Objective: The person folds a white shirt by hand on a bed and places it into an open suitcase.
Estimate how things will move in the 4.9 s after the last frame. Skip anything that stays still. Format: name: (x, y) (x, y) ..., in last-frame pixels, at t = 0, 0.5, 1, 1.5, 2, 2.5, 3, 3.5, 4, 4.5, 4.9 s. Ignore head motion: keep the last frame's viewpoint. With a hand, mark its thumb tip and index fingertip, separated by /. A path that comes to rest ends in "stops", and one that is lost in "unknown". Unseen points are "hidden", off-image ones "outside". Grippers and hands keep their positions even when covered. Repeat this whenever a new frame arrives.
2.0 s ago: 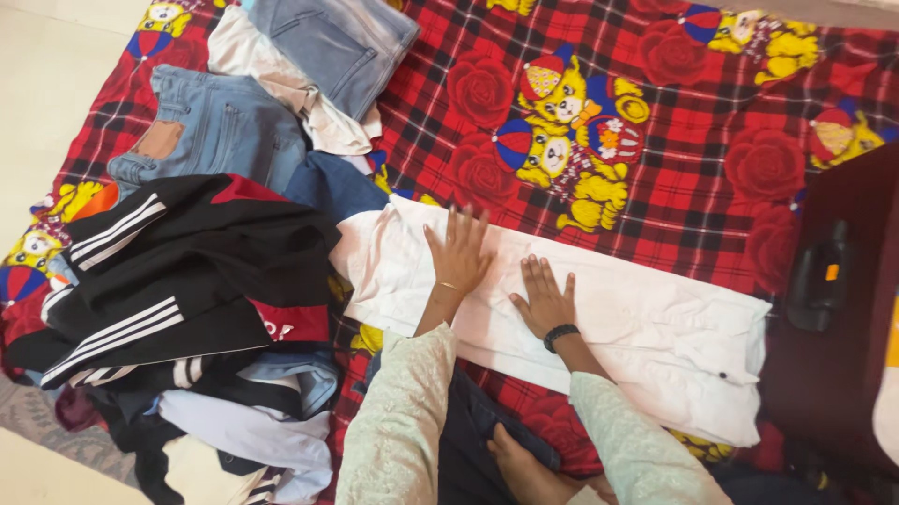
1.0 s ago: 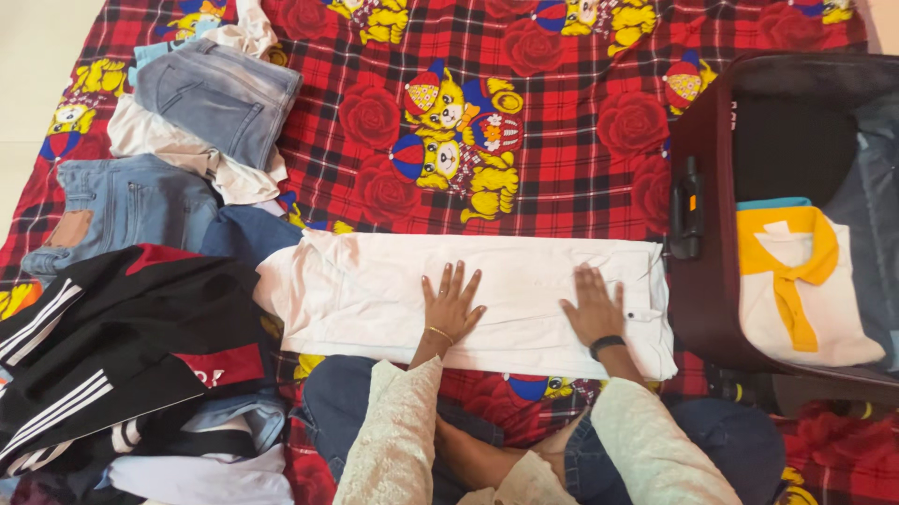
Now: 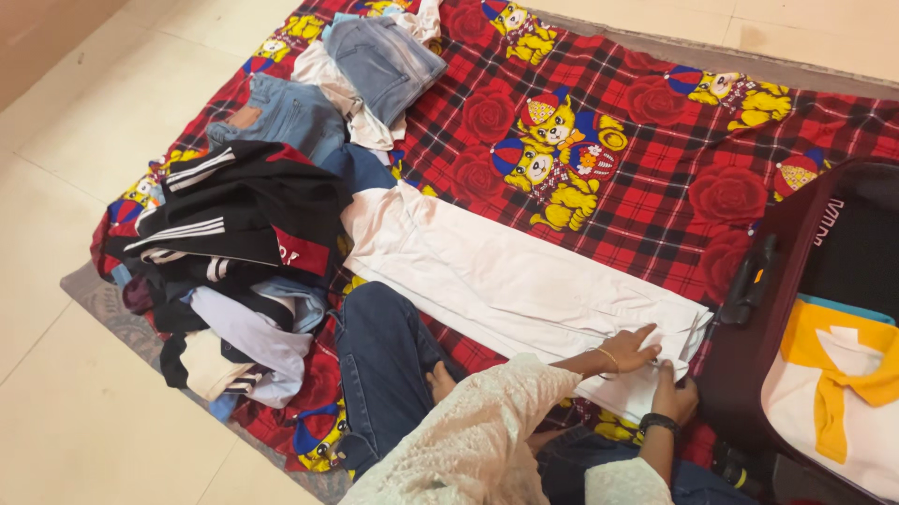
white button-up shirt: (520, 292) (529, 299) (528, 300) (479, 285) (474, 285) (481, 284) (529, 315) (522, 317) (530, 312) stops
left hand: (662, 351)/(656, 323) (674, 339)/(672, 335) (651, 332)/(659, 323) (541, 286)/(554, 288) (525, 288)/(534, 284) (528, 288)/(529, 273) (585, 320)/(590, 306) (553, 319)/(560, 316) (586, 327)/(606, 297) (576, 351)/(582, 311) (542, 364)/(556, 334)
right hand: (665, 354)/(685, 369) (657, 350)/(676, 337) (628, 350)/(679, 328) (535, 323)/(566, 281) (593, 320)/(607, 306) (583, 329)/(593, 324) (646, 378)/(663, 374) (582, 358)/(607, 334) (573, 357)/(598, 331) (568, 353)/(593, 326) (565, 351)/(589, 324)

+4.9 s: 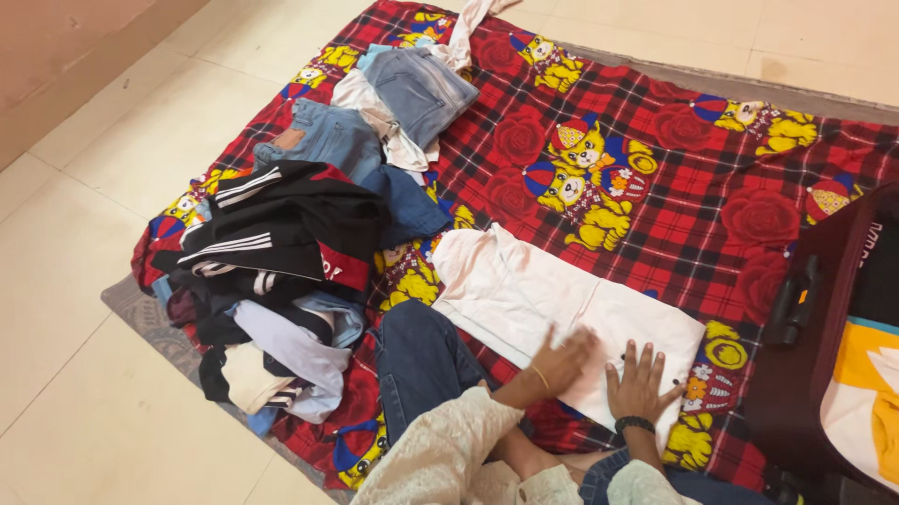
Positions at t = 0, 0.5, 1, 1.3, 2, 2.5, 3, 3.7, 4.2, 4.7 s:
left hand: (580, 374)/(595, 343) (578, 380)/(575, 337) (592, 398)/(582, 348) (593, 373)/(590, 333) (592, 356)/(599, 317) (656, 373)/(673, 340) (683, 370)/(701, 345) (612, 348)/(613, 311) (578, 401)/(596, 361) (568, 366)/(566, 345)
right hand: (606, 360)/(631, 334) (631, 366)/(667, 344) (622, 365)/(648, 340) (626, 368)/(651, 343) (630, 370)/(655, 346) (626, 378)/(650, 355) (622, 378)/(649, 361) (631, 374)/(654, 349) (627, 372)/(651, 345) (705, 380)/(710, 379)

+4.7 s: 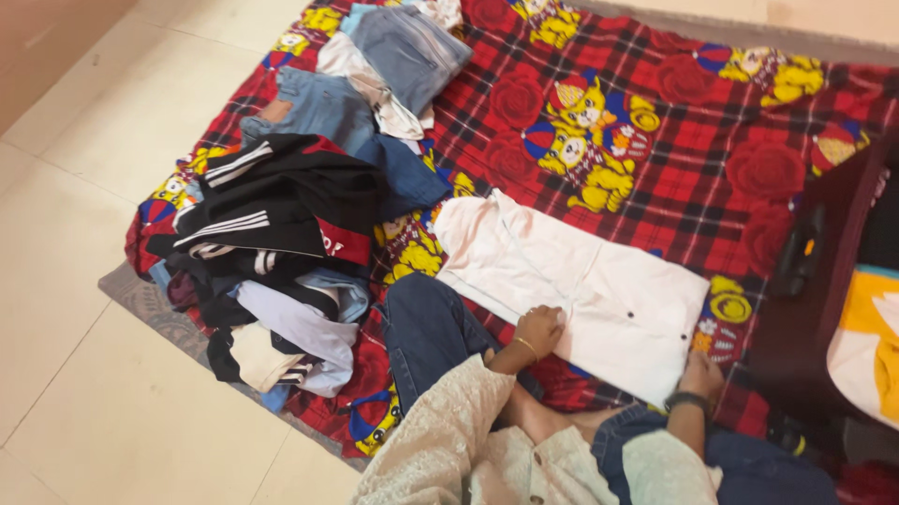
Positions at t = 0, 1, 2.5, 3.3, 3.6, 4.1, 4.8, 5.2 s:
white button-up shirt: (573, 288) (568, 289) (549, 266) (547, 259) stops
left hand: (561, 327)/(560, 308) (589, 308)/(575, 296) (516, 264)/(520, 265) (547, 258)/(537, 222) (540, 248)/(526, 212) (529, 253)/(514, 221) (558, 307)/(561, 274) (553, 302)/(558, 269)
right hand: (696, 338)/(700, 337) (681, 326)/(688, 331) (520, 270)/(525, 246) (573, 261)/(587, 235) (570, 259)/(584, 233) (568, 259)/(587, 231) (554, 297)/(568, 272) (551, 296)/(563, 267)

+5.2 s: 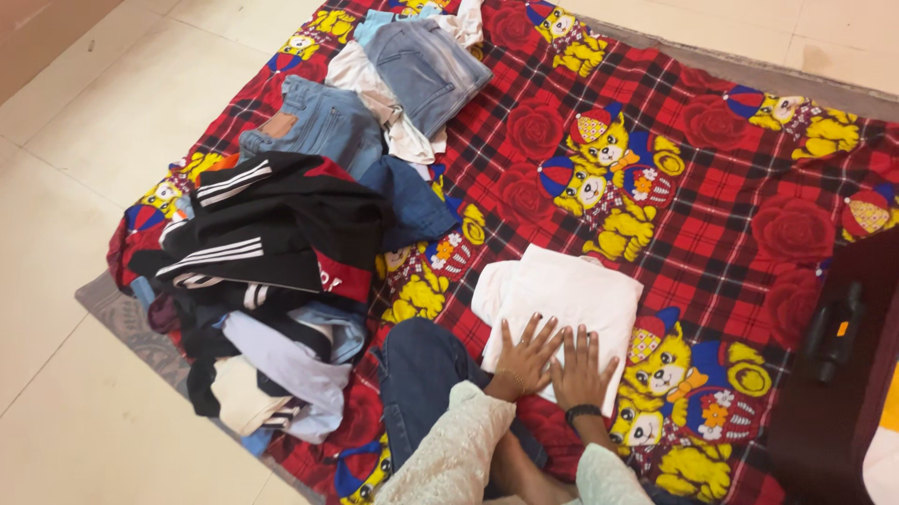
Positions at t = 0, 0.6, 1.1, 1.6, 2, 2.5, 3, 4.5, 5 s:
white button-up shirt: (562, 323) (562, 323) (562, 323) (562, 323) (562, 323) (562, 323) (562, 323) (549, 323) (613, 234)
left hand: (555, 365)/(563, 331) (553, 364)/(561, 330) (546, 394)/(549, 351) (571, 345)/(568, 307) (572, 349)/(567, 308) (542, 376)/(543, 335) (557, 359)/(558, 318) (519, 361)/(518, 339) (506, 339)/(508, 331)
right hand: (553, 358)/(568, 327) (551, 359)/(566, 327) (553, 375)/(571, 347) (568, 339)/(588, 312) (565, 342)/(586, 315) (569, 382)/(600, 356) (579, 341)/(606, 317) (596, 319)/(603, 324) (624, 242)/(649, 221)

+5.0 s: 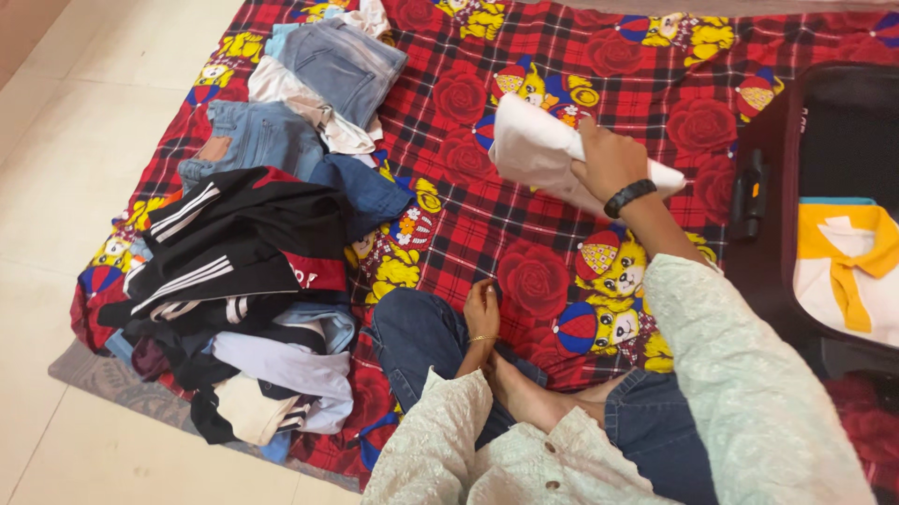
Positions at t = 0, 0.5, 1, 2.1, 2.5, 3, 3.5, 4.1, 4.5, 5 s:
white button-up shirt: (562, 157) (571, 270) (563, 276) (562, 284) stops
left hand: (489, 288)/(489, 281) (493, 286)/(490, 282) (505, 298)/(496, 297) (549, 301)/(545, 265) (550, 302)/(545, 266) (560, 324)/(551, 283) (537, 301)/(536, 268) (541, 298)/(538, 266) (554, 301)/(541, 269) (551, 304)/(538, 271)
right hand: (572, 167)/(589, 142) (536, 340)/(533, 316) (604, 298)/(622, 296) (614, 273)/(631, 269) (612, 271)/(631, 270) (561, 303)/(587, 279) (582, 308)/(611, 284) (578, 299)/(604, 274) (558, 302)/(579, 275) (556, 303)/(578, 276)

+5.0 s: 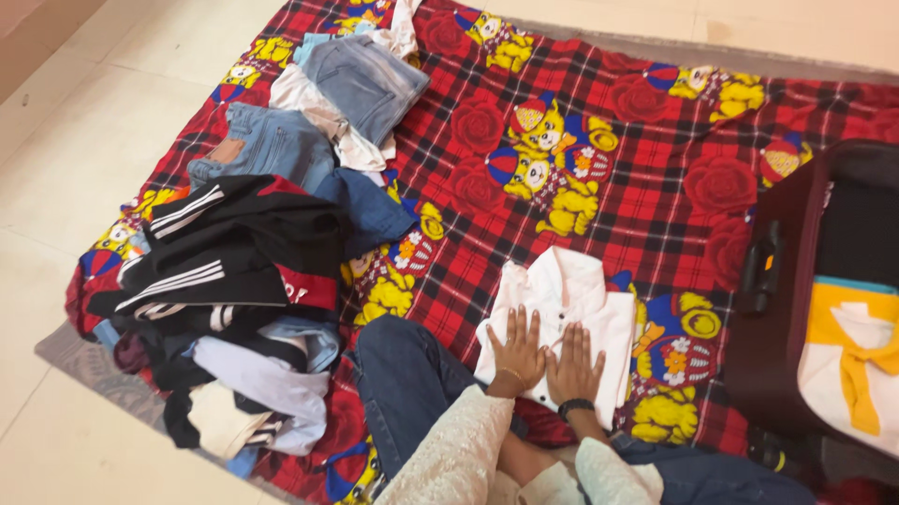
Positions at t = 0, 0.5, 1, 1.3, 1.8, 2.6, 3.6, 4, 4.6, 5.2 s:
left hand: (543, 350)/(532, 314) (520, 358)/(516, 313) (523, 355)/(517, 311) (528, 350)/(521, 309) (549, 335)/(542, 295) (531, 362)/(528, 320) (543, 353)/(545, 316) (545, 360)/(538, 322) (541, 354)/(532, 316) (548, 329)/(541, 299)
right hand: (547, 350)/(572, 324) (594, 353)/(623, 332) (592, 351)/(625, 332) (593, 352)/(624, 332) (577, 330)/(605, 306) (578, 348)/(607, 323) (558, 350)/(583, 325) (558, 354)/(583, 328) (590, 351)/(606, 335) (590, 352)/(608, 332)

